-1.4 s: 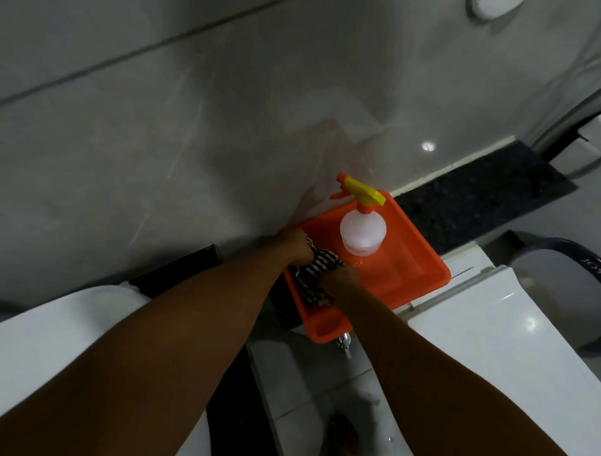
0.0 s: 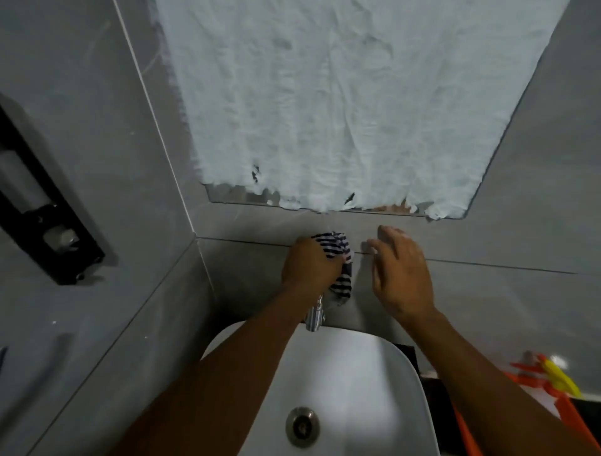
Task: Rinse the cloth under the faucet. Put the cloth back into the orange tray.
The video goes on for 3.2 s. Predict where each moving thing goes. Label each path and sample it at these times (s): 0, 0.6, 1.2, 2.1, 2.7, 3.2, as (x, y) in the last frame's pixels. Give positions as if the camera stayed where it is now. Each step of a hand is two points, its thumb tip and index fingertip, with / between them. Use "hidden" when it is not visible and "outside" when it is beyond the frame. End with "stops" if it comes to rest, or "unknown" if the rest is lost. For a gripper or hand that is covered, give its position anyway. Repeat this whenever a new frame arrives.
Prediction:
black and white checkered cloth: (338, 261) (332, 266) (320, 316) (329, 263) (311, 334) (418, 392)
left hand: (344, 255)/(321, 248) (339, 253)/(330, 256) (323, 313)/(320, 301) (336, 248)/(336, 266) (327, 328)/(318, 316) (402, 371)/(411, 363)
right hand: (376, 256)/(372, 241) (366, 266)/(372, 236) (366, 266)/(375, 235) (366, 267)/(376, 233) (315, 316)/(311, 323) (432, 401)/(424, 389)

